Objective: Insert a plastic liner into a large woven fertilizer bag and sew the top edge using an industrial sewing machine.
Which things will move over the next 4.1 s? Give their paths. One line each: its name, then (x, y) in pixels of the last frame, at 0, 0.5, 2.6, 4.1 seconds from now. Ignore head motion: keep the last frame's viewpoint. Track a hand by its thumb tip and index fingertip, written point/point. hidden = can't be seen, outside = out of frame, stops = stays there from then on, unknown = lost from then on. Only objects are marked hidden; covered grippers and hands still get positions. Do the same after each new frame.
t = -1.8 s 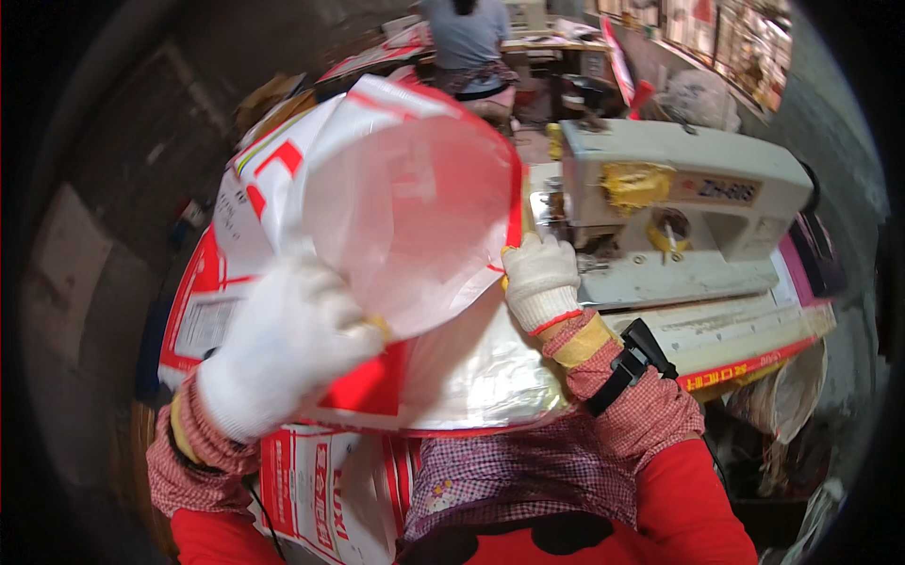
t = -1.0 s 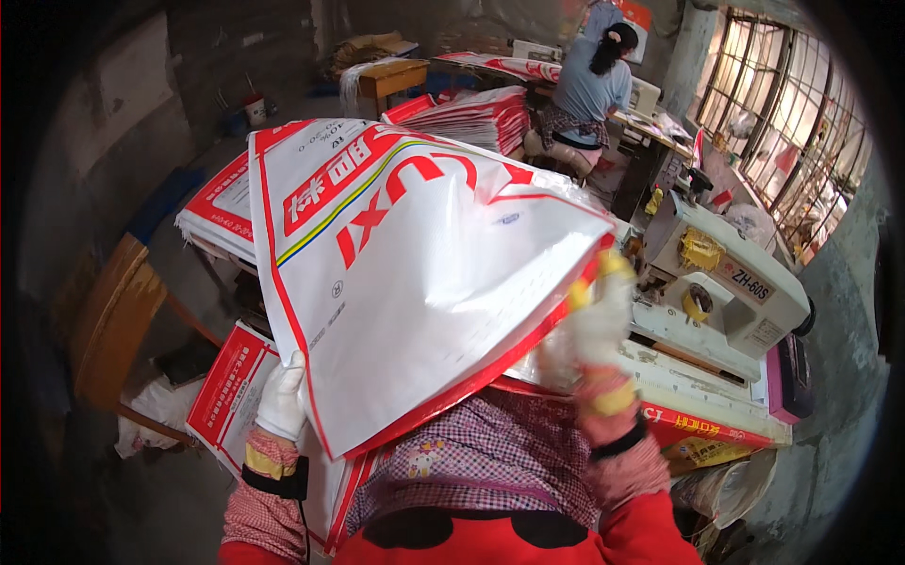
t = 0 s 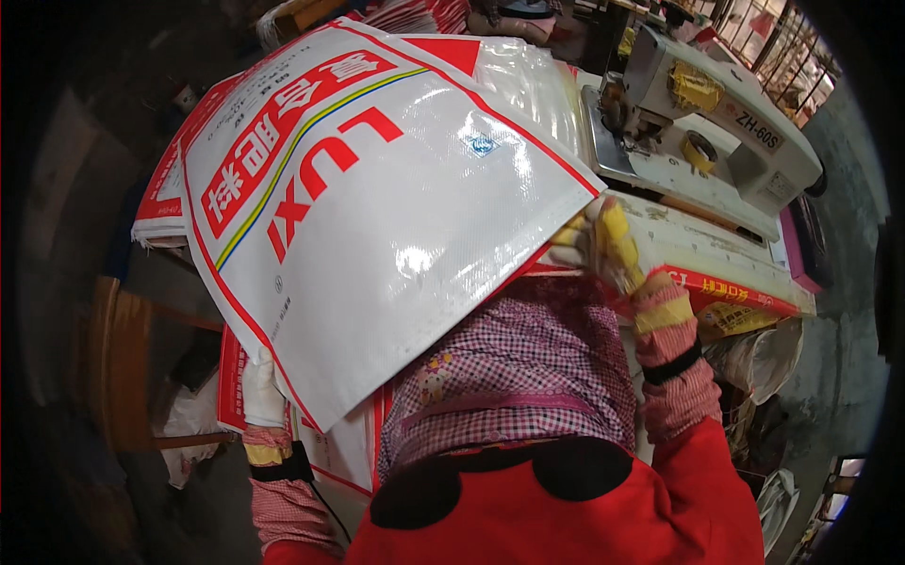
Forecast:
red and white LUXI woven bag with liner: (382, 219) (283, 344) (311, 405) (311, 405)
red and white LUXI woven bag with liner: (167, 195) (167, 195) (348, 128) (331, 147)
left hand: (262, 348)/(282, 339) (326, 472)/(334, 470) (468, 179)/(472, 170) (443, 236)/(443, 226)
right hand: (599, 200)/(568, 202) (420, 279)/(409, 283) (506, 125)/(499, 145) (443, 116)/(444, 114)

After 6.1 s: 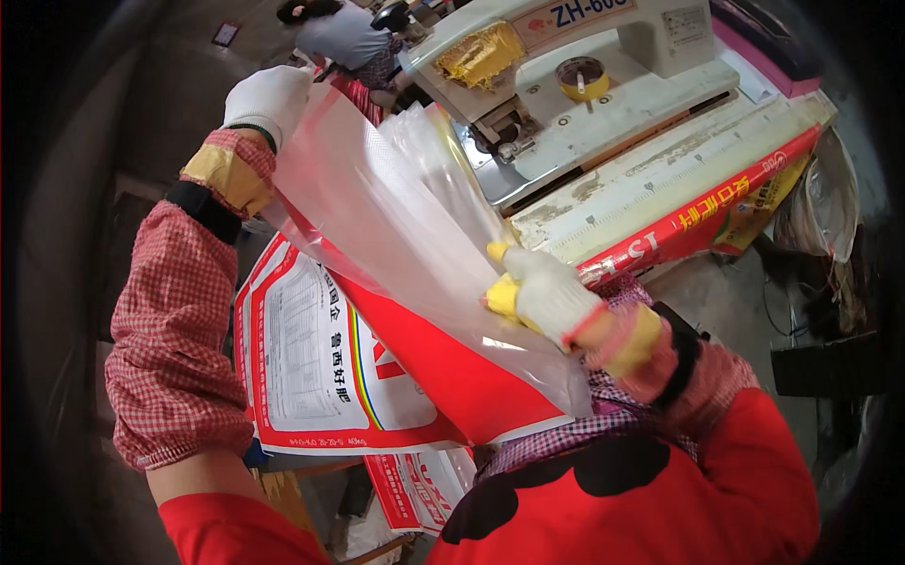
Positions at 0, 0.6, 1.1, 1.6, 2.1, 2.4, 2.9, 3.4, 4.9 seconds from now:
red and white LUXI woven bag with liner: (389, 339) (427, 327) (454, 321) (452, 326) (408, 251) (444, 253) (417, 214) (419, 202) (378, 198)
left hand: (290, 94)/(291, 89) (415, 116)/(409, 118) (456, 147)/(458, 144) (461, 160)/(467, 157) (383, 87)/(383, 76) (482, 134)/(487, 111) (378, 338)/(350, 312) (555, 446)/(542, 430) (521, 351)/(518, 345)
right hand: (490, 294)/(490, 280) (514, 312)/(496, 296) (604, 302)/(594, 292) (602, 340)/(616, 331) (487, 188)/(480, 177) (499, 190)/(502, 182) (485, 187)/(493, 182) (533, 253)/(550, 246) (441, 223)/(455, 229)

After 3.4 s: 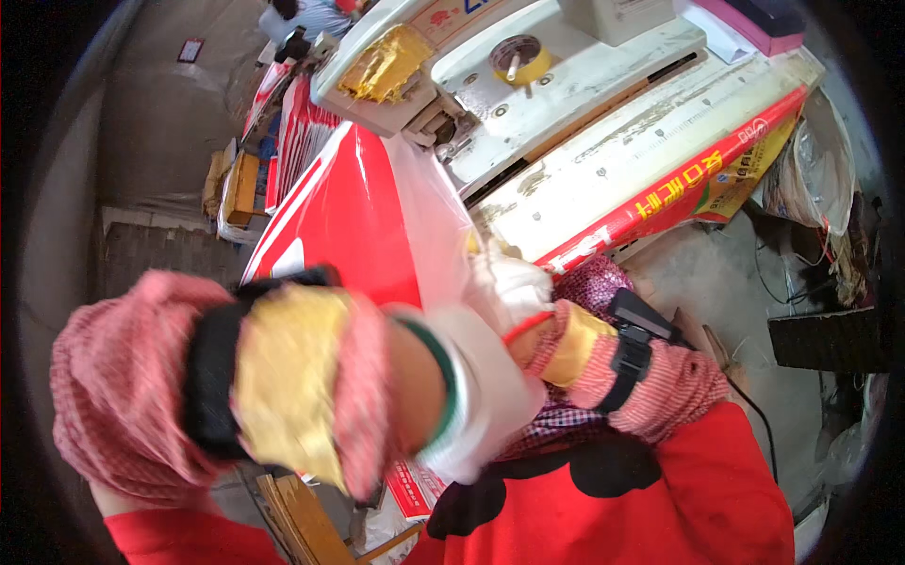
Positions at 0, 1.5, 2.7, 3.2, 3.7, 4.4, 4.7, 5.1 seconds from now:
red and white LUXI woven bag with liner: (353, 226) (329, 209) (303, 199) (266, 196) (226, 322) (289, 466) (385, 504) (391, 484)
left hand: (491, 467)/(481, 449) (461, 371)/(461, 362) (468, 291)/(470, 290) (362, 221)/(356, 226) (225, 372)/(205, 366) (387, 522)/(393, 508) (515, 529)/(521, 531) (502, 527)/(509, 531)
right hand: (489, 256)/(508, 246) (406, 224)/(420, 229) (453, 198)/(457, 188) (407, 217)/(393, 164) (271, 348)/(281, 371) (382, 311)/(390, 307) (435, 400)/(456, 385) (429, 375)/(435, 376)

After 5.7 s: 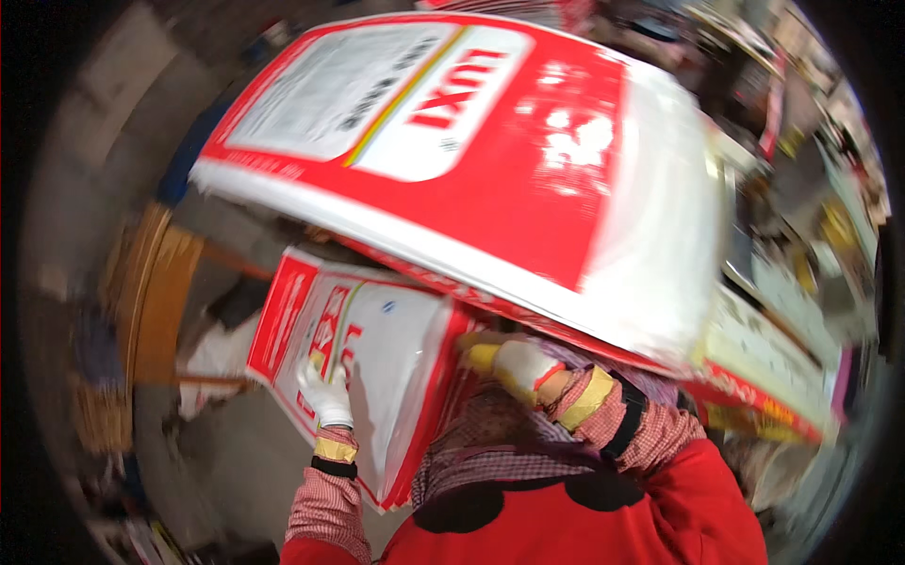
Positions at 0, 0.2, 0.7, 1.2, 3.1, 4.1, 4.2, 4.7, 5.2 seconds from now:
red and white LUXI woven bag with liner: (438, 134) (438, 134) (477, 110) (480, 127) (449, 220) (519, 141) (536, 171) (551, 221) (497, 216)
left hand: (343, 369)/(320, 358) (581, 255)/(582, 227) (620, 195)/(611, 200) (577, 74)/(572, 86) (712, 183)/(760, 168) unknown
right hand: (476, 354)/(466, 353) (520, 382)/(508, 381) (677, 196)/(666, 191) (653, 231)/(661, 234) (595, 190)/(609, 155) (589, 373)/(576, 351) (622, 341)/(606, 325) (739, 329)/(756, 287) (695, 301)/(691, 291)

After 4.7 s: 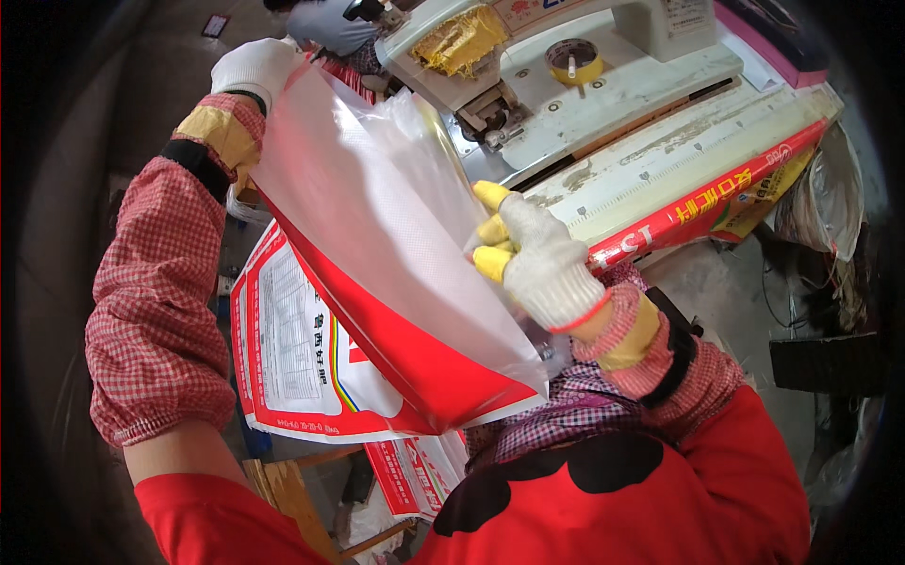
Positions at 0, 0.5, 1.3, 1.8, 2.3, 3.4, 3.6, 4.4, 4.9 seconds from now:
red and white LUXI woven bag with liner: (389, 304) (375, 320) (466, 311) (457, 314) (431, 243) (393, 217) (400, 223) (399, 188) (375, 141)
left hand: (288, 52)/(282, 52) (275, 55)/(272, 44) (453, 125)/(457, 121) (450, 149)/(452, 148) (387, 79)/(387, 74) (324, 295)/(267, 274) (393, 246)/(342, 249) (559, 384)/(552, 365) (465, 339)/(441, 306)
right hand: (475, 258)/(481, 197) (419, 291)/(435, 275) (620, 313)/(614, 289) (606, 340)/(616, 324) (493, 180)/(498, 168) (501, 176)/(506, 173) (494, 186)/(497, 189) (546, 222)/(550, 236) (494, 198)/(505, 197)

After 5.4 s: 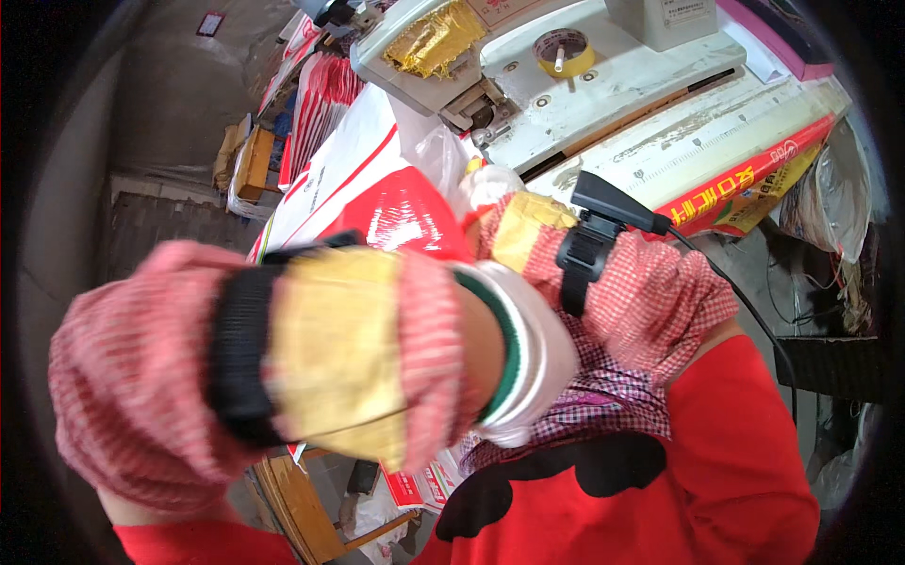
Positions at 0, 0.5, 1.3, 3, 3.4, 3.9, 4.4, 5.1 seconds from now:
red and white LUXI woven bag with liner: (375, 198) (394, 233) (376, 272) (388, 174) (345, 183) (304, 157) (279, 262) (293, 312)
left hand: (424, 408)/(399, 372) (465, 416)/(459, 392) (471, 439)/(483, 427) (475, 306)/(481, 286) (508, 243)/(502, 242) (394, 214)/(403, 210) (186, 365)/(169, 356) (287, 384)/(292, 375)
right hand: (480, 212)/(488, 200) (460, 288)/(463, 269) (481, 195)/(492, 186) (527, 221)/(534, 219) (485, 183)/(488, 177) (439, 207)/(429, 151) (314, 350)/(327, 343) (363, 459)/(309, 419)

